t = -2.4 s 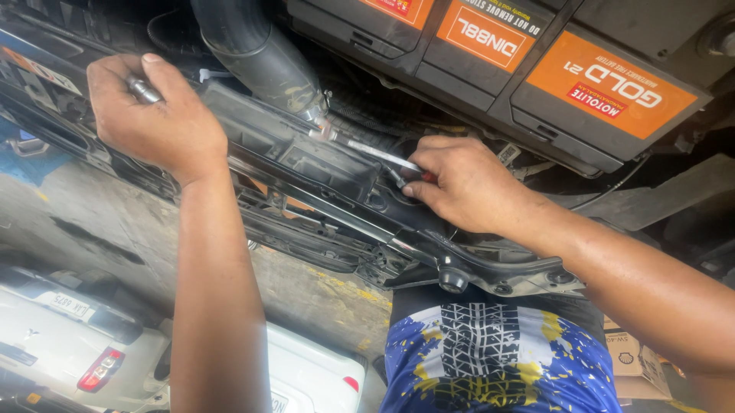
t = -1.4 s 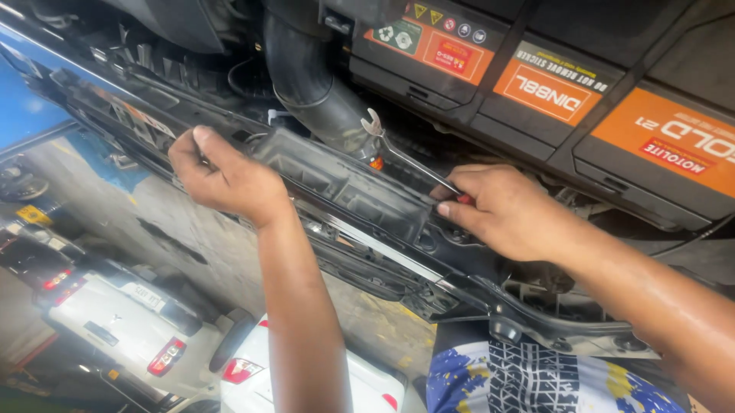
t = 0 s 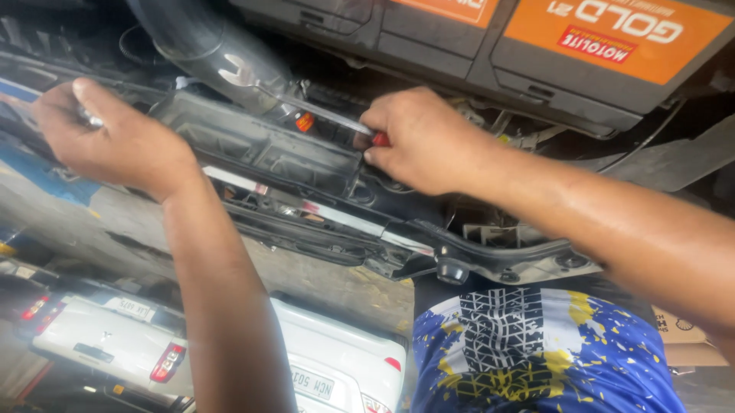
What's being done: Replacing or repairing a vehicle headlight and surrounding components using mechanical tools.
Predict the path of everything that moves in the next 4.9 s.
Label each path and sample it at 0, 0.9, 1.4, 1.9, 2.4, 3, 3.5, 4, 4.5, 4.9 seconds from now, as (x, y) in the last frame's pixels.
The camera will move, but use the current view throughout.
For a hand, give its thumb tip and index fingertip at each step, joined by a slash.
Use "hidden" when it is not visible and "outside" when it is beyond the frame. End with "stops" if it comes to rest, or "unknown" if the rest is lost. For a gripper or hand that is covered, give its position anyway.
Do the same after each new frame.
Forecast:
red-handled forked clip remover: (322, 112) (344, 116) (350, 111) (411, 150) (407, 157) (408, 159) (568, 211) (537, 214) (517, 214) (512, 213)
chrome ratchet wrench with black grip: (90, 117) (90, 115) (90, 116) (87, 116) (91, 120) (91, 121) (91, 123) (197, 128) (314, 133) (329, 128)
black release cable with ball end: (609, 169) (608, 167) (624, 158) (441, 175) (441, 171) (437, 172) (531, 195) hidden hidden hidden
left hand: (79, 89)/(87, 88) (78, 89)/(84, 86) (82, 90)/(87, 88) (77, 88)/(88, 93) (75, 84)/(88, 98) (79, 94)/(96, 92) (88, 98)/(85, 98) (404, 197)/(407, 194) (415, 187)/(416, 183) (415, 192)/(415, 182)
right hand: (367, 156)/(368, 144) (383, 164)/(396, 153) (385, 152)/(407, 140) (441, 193)/(452, 178) (422, 194)/(460, 177) (427, 200)/(442, 179) (632, 240)/(613, 206) (581, 225)/(558, 209) (587, 236)/(559, 222) (578, 242)/(549, 214)

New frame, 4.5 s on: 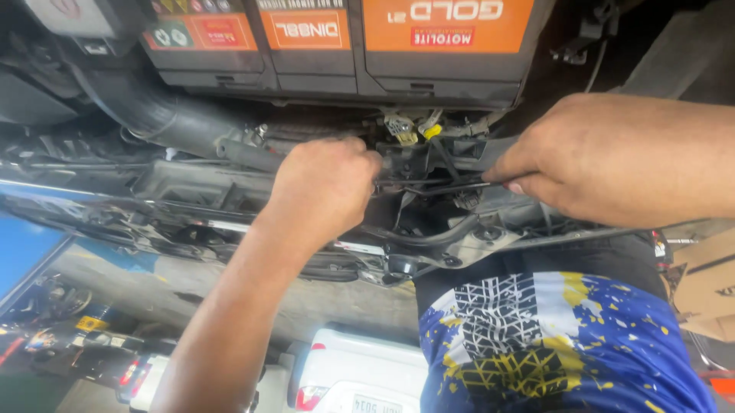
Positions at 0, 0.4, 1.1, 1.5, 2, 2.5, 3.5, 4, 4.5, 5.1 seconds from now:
red-handled forked clip remover: (459, 187) (457, 187) (452, 180) (460, 173) (476, 173) (313, 152) (297, 145) (292, 147) (298, 166) (314, 149)
chrome ratchet wrench with black grip: (250, 156) (265, 149) (269, 149) (271, 145) hidden hidden hidden hidden hidden hidden
black release cable with ball end: hidden hidden hidden hidden hidden (358, 175) (348, 163) (343, 157) (347, 165) (352, 174)
thin cable with metal eyelet: hidden hidden hidden hidden hidden (317, 168) (321, 165) (327, 172) (333, 171) (323, 160)
left hand: (361, 184)/(362, 181) (363, 189)/(360, 179) (366, 191)/(361, 180) (369, 190)/(366, 177) (330, 177)/(332, 167) (293, 168)/(296, 164) (314, 173)/(307, 169) (318, 184)/(310, 176) (315, 176)/(306, 165) (308, 160)/(306, 160)
right hand: (527, 192)/(507, 186) (524, 200)/(497, 180) (552, 195)/(499, 169) (565, 185)/(495, 157) (569, 172)/(508, 149) (367, 188)/(385, 165) (342, 177)/(351, 173) (339, 172)/(343, 162) (348, 179)/(344, 162) (345, 180)/(367, 166)

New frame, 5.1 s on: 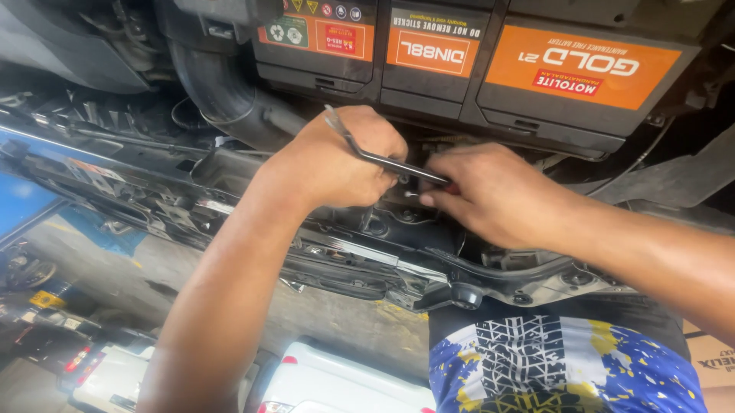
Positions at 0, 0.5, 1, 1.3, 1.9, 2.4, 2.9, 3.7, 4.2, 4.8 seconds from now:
red-handled forked clip remover: (396, 166) (463, 176) (599, 226) (552, 164) (558, 192) (671, 210) outside outside outside hidden
chrome ratchet wrench with black grip: hidden (250, 147) (337, 353) (379, 382) (396, 387) (390, 384) (413, 369) (420, 366) (440, 376) (471, 369)
black release cable with ball end: (419, 195) (466, 217) (530, 219) (511, 195) (695, 170) (712, 183) outside (576, 209) (660, 148) (678, 188)
thin cable with metal eyelet: (393, 177) (387, 166) (365, 160) stops
left hand: (388, 176)/(385, 175) (378, 170)/(369, 156) (371, 331)/(360, 321) (425, 366)/(416, 357) (442, 370)/(431, 365) (437, 372)/(427, 363) (463, 361)/(451, 352) (467, 357)/(457, 351) (491, 376)/(478, 368) (500, 365)/(489, 356)
right hand: (423, 201)/(443, 191) (495, 216)/(494, 194) (608, 252)/(595, 218) (543, 216)/(546, 195) (578, 227)/(576, 210) (690, 257)/(715, 254) outside outside (668, 183)/(649, 174) (604, 261)/(621, 244)

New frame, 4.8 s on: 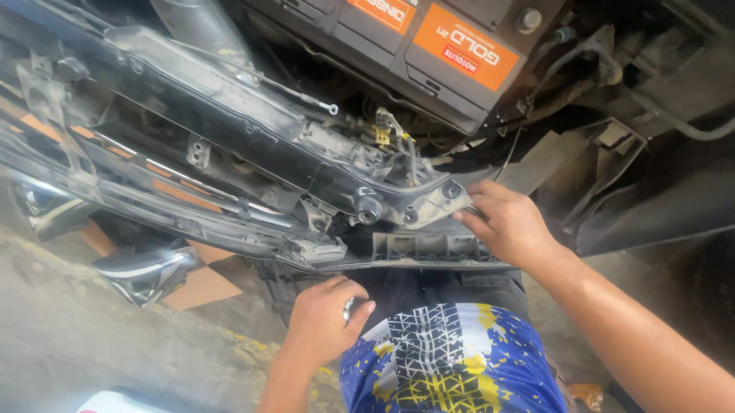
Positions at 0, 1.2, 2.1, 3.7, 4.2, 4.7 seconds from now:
chrome ratchet wrench with black grip: (345, 310) hidden (290, 361) hidden hidden hidden

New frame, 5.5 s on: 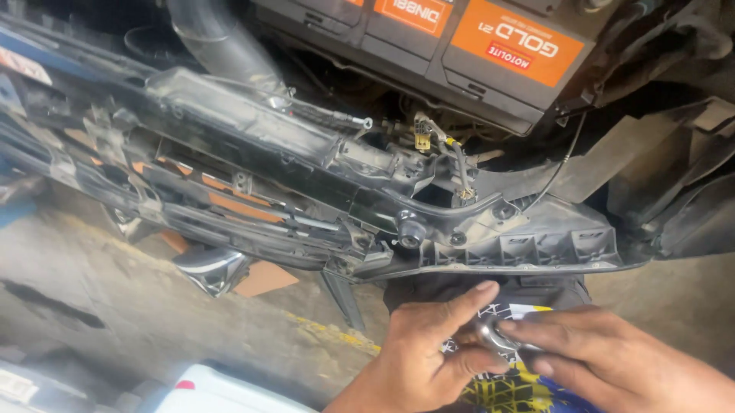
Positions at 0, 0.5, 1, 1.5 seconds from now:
chrome ratchet wrench with black grip: (513, 342) (534, 197) (469, 165) (448, 154)
chrome socket: (471, 334) (506, 179) hidden hidden
left hand: (505, 357)/(479, 272) (378, 151)/(377, 138) (423, 173)/(411, 161) (419, 171)/(410, 162)
right hand: (541, 362)/(506, 317) (537, 217)/(541, 186) (478, 185)/(476, 164) (464, 179)/(455, 162)

